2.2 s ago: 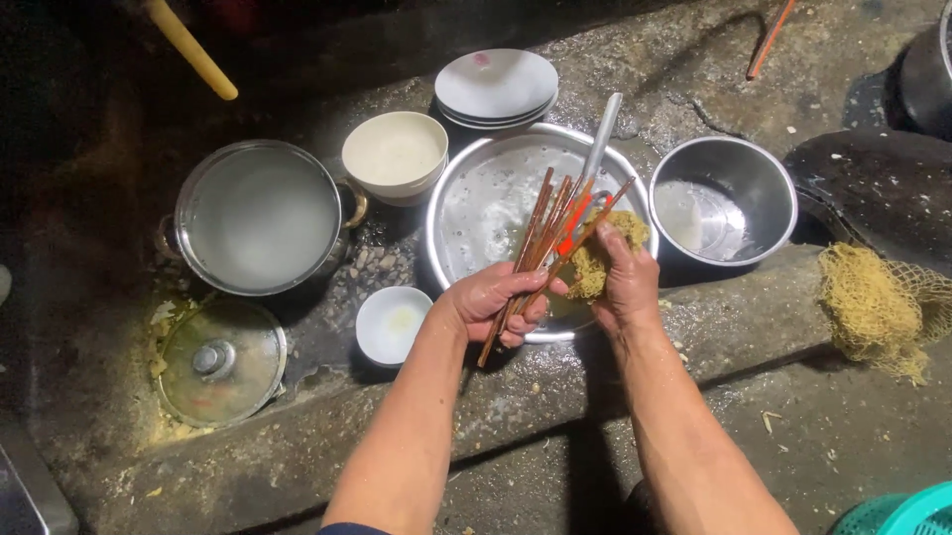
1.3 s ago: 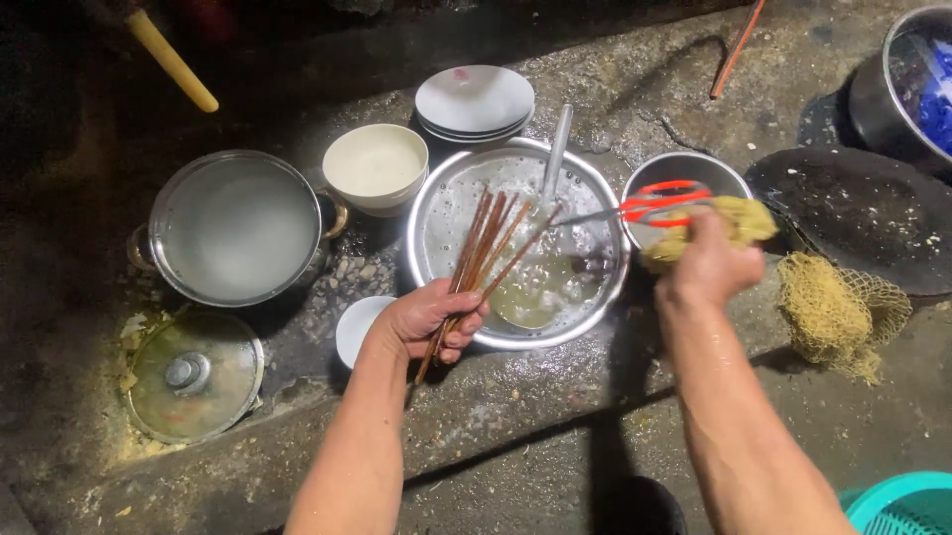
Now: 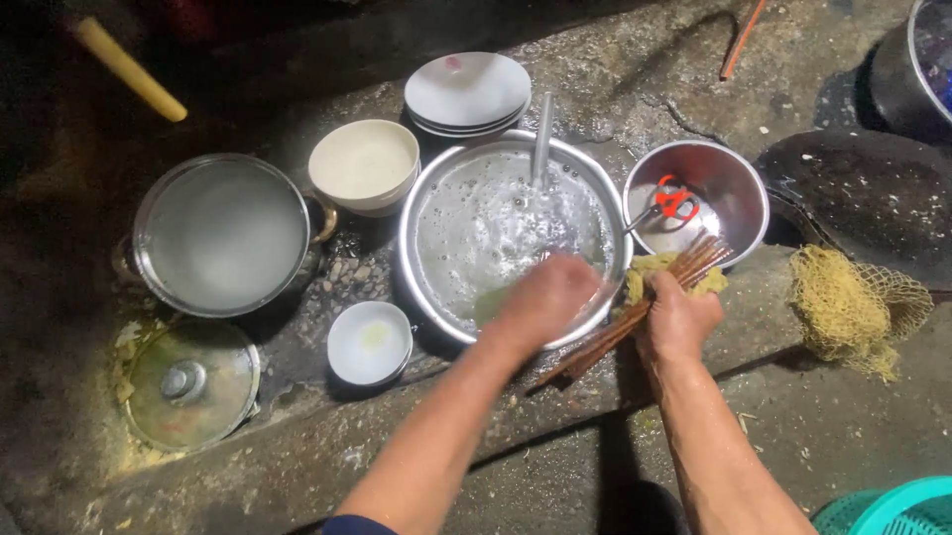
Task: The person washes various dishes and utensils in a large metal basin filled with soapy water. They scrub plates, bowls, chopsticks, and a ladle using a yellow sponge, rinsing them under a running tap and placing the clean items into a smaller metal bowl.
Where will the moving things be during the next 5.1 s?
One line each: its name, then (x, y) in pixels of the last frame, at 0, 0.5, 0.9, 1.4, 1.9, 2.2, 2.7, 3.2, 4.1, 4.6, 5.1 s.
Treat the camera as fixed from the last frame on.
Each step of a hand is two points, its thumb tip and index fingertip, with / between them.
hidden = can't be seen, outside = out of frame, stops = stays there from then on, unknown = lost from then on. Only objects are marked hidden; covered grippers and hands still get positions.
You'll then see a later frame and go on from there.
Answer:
bundle of brown wooden chopsticks: (634, 314) (643, 314) (641, 316) (631, 318) (609, 329) (612, 332) (606, 328) (611, 327) (608, 322) (589, 300) (565, 238)
yellow mesh sponge: (672, 276) (678, 291) (679, 292) (665, 285) (635, 288) (638, 297) (634, 289) (639, 289) (638, 287) (623, 258) (606, 209)
long-handled metal ladle: (540, 156) (540, 156) (559, 188) (547, 192) (540, 184) (564, 167) (626, 223) (588, 220) (585, 261) (578, 230) (578, 230)
metal spoon: hidden hidden hidden hidden hidden hidden hidden (566, 282) (541, 293) hidden hidden
left hand: (589, 295)/(576, 290) (526, 286)/(524, 269) (575, 292)/(568, 282) (576, 295)/(568, 284) (584, 271)/(568, 274) (540, 256)/(528, 254) (565, 314)/(565, 297) (566, 309)/(561, 298) (532, 317)/(538, 306) (586, 298)/(573, 255) (559, 308)/(551, 299)
right hand: (643, 274)/(669, 276) (657, 288)/(682, 298) (655, 289)/(680, 298) (639, 289)/(662, 292) (610, 295)/(638, 296) (612, 302)/(636, 306) (608, 292)/(634, 290) (612, 296)/(639, 290) (609, 293)/(631, 289) (584, 257)/(611, 251) (561, 205)/(579, 223)

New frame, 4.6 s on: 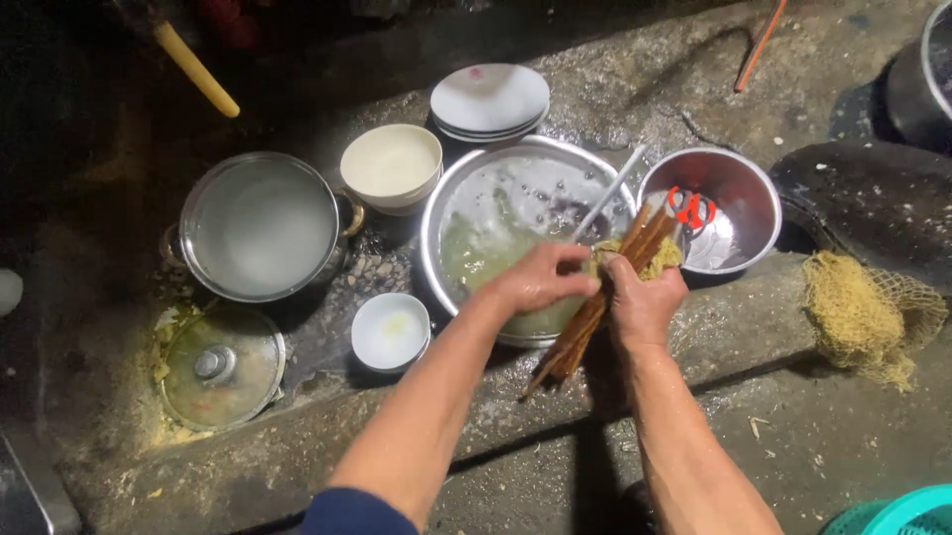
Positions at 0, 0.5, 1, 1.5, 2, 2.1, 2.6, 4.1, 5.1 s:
bundle of brown wooden chopsticks: (602, 297) (583, 233) (564, 245) (542, 258) (520, 237) (520, 239) (520, 246) (415, 237) (408, 242)
yellow mesh sponge: (637, 257) (621, 208) (505, 250) (541, 184) (511, 171) (484, 192) (542, 121) (466, 231) (484, 212)
left hand: (600, 292)/(588, 253) (573, 303)/(566, 295) (531, 311)/(540, 318) (508, 318)/(498, 322) (503, 279)/(486, 272) (503, 266)/(492, 263) (532, 258)/(524, 260) (323, 192)/(354, 212) (302, 219)/(347, 243)
right hand: (599, 255)/(625, 251) (578, 203)/(594, 222) (488, 250)/(500, 269) (510, 193)/(536, 213) (484, 179)/(504, 187) (457, 193)/(484, 194) (515, 86)/(532, 121) (437, 262)/(470, 241) (458, 208)/(476, 233)

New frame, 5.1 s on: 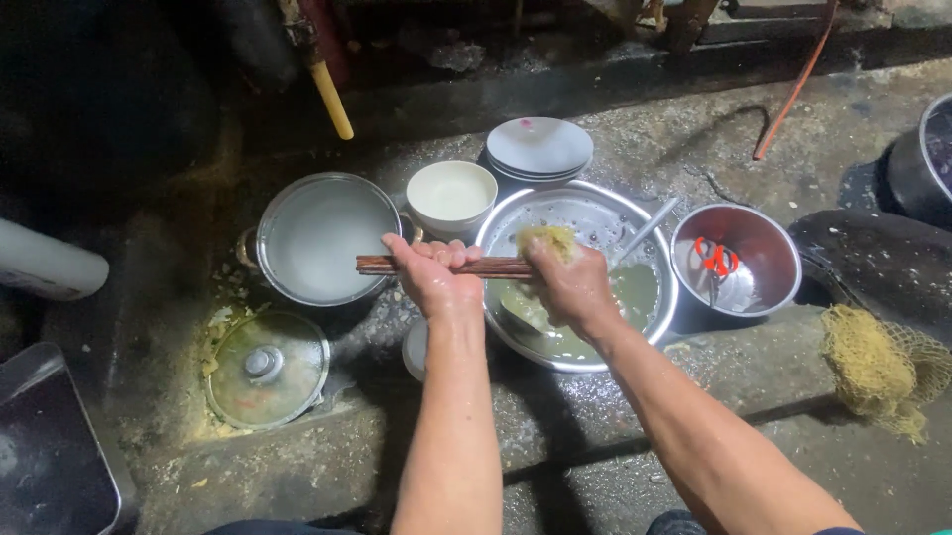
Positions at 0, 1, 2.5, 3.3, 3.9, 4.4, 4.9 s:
bundle of brown wooden chopsticks: (458, 266) (627, 285) outside (802, 236) stops
yellow mesh sponge: (546, 242) (603, 221) (715, 228) (680, 261) (706, 266) (611, 220) (581, 238)
dark brown rice paddle: hidden hidden (544, 238) (562, 243) (575, 247) (624, 267) (601, 269)
left hand: (385, 235)/(424, 259) (592, 298)/(581, 292) (763, 330)/(743, 327) (584, 292)/(581, 282) (565, 277)/(561, 275) (621, 284)/(614, 289) (598, 287)/(605, 280)
right hand: (527, 236)/(534, 261) (580, 224)/(587, 213) (704, 249)/(710, 228) (680, 294)/(667, 273) (696, 273)/(694, 258) (599, 230)/(606, 228) (574, 242)/(576, 221)

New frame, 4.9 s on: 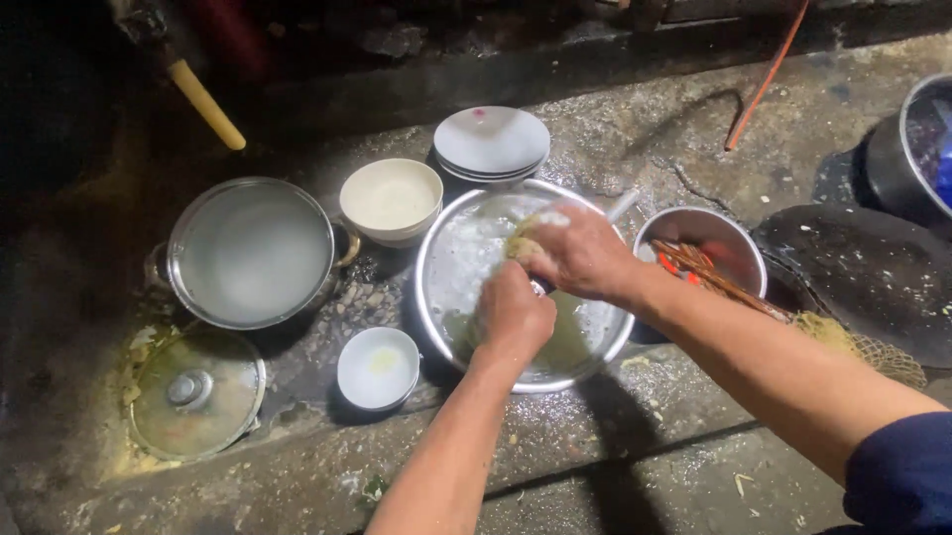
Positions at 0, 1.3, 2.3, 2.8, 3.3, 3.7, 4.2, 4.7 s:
yellow mesh sponge: (525, 244) (562, 233) (560, 241) (570, 232) (665, 246) (727, 260) (690, 248) (623, 286)
dark brown rice paddle: (538, 284) (585, 339) (530, 300) (548, 296) (567, 381) (650, 381) (688, 338) (727, 294)
left hand: (539, 301)/(548, 292) (591, 290)/(595, 302) (549, 307)/(534, 298) (571, 307)/(537, 272) (560, 398)/(554, 389) (638, 346)/(637, 355) (556, 287)/(533, 267) (523, 343)/(515, 337)
right hand: (516, 249)/(521, 225) (546, 207)/(562, 224) (543, 257)/(559, 258) (546, 244)/(563, 246) (640, 227)/(657, 234) (707, 237)/(722, 245) (673, 254)/(689, 245) (612, 301)/(610, 282)

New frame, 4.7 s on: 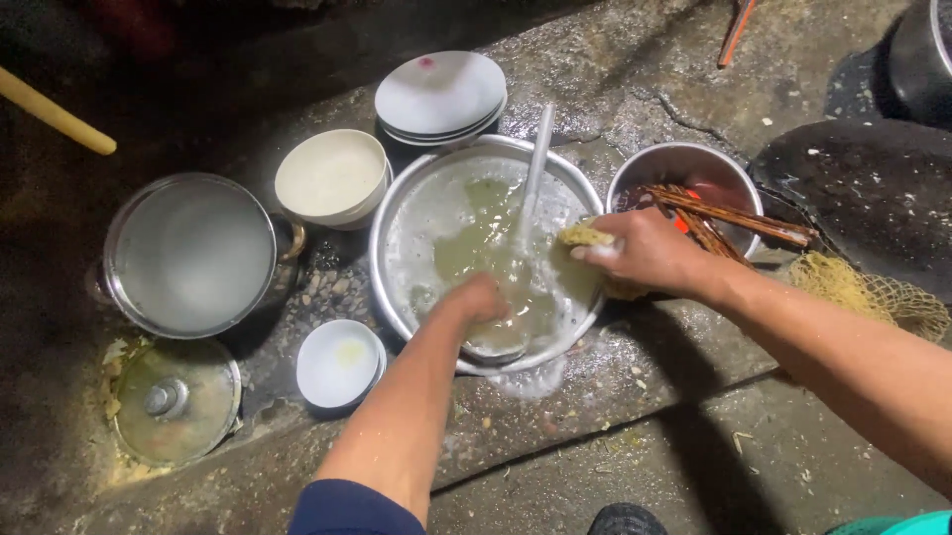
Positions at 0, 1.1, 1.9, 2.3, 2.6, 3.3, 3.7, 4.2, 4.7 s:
yellow mesh sponge: (592, 245) (602, 250) (606, 229) (525, 212) (531, 201) (529, 255) (522, 253) (554, 208) (592, 257)
long-handled metal ladle: (533, 186) (533, 212) (505, 215) (490, 156) stops
metal spoon: hidden (543, 252) (572, 272) (529, 293) (513, 248) (498, 255) (487, 260) (504, 246) hidden
left hand: (502, 313)/(495, 306) (538, 312)/(548, 302) (502, 292)/(496, 281) (538, 251)/(543, 258) (516, 271)/(517, 256) (502, 288)/(497, 288) (477, 273)/(472, 290) (483, 266)/(487, 299) (557, 286)/(560, 322)
right hand: (580, 263)/(578, 242) (594, 264)/(600, 247) (578, 213)/(586, 218) (521, 218)/(536, 213) (510, 168)/(525, 158) (517, 265)/(519, 253) (523, 263)/(515, 244) (543, 210)/(559, 213) (603, 243)/(604, 239)

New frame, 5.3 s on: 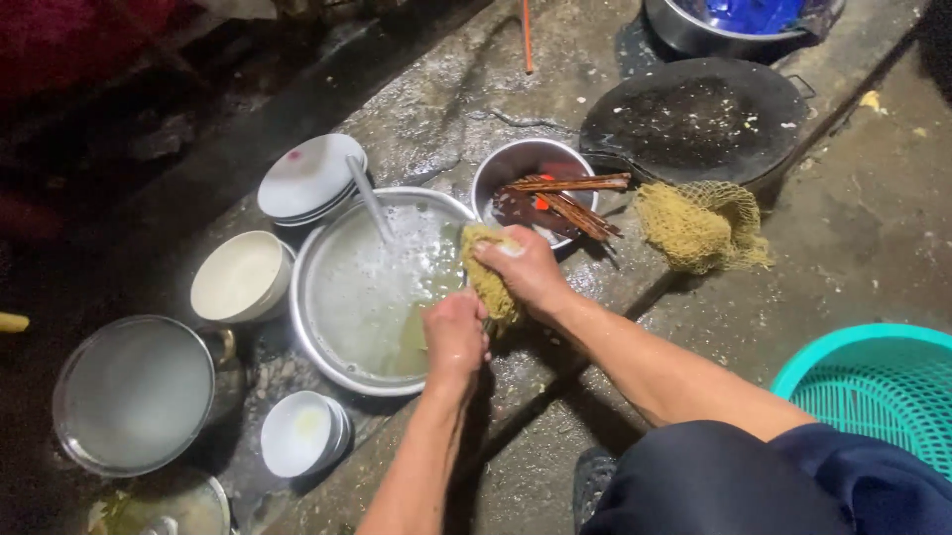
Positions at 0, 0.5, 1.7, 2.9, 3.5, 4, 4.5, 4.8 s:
yellow mesh sponge: (486, 267) (487, 269) (507, 325) (507, 327) (522, 121) (296, 329) (311, 356) (336, 348)
long-handled metal ladle: (373, 208) (373, 208) (373, 208) (424, 243) (331, 227) (252, 265) (298, 212) (301, 207)
metal spoon: hidden (496, 320) (458, 268) hidden (502, 217) (502, 217) hidden hidden
left hand: (468, 300)/(484, 313) (490, 297)/(503, 312) (436, 213)/(440, 222) (414, 299)/(411, 287) (336, 289)/(330, 304) (296, 293)/(291, 308) (306, 294)/(302, 316) (322, 292)/(328, 308)
right hand: (469, 251)/(484, 240) (469, 267)/(475, 250) (504, 335)/(496, 314) (491, 323)/(495, 298) (512, 95)/(519, 87) (292, 333)/(304, 324) (316, 376)/(318, 361) (337, 379)/(331, 351)

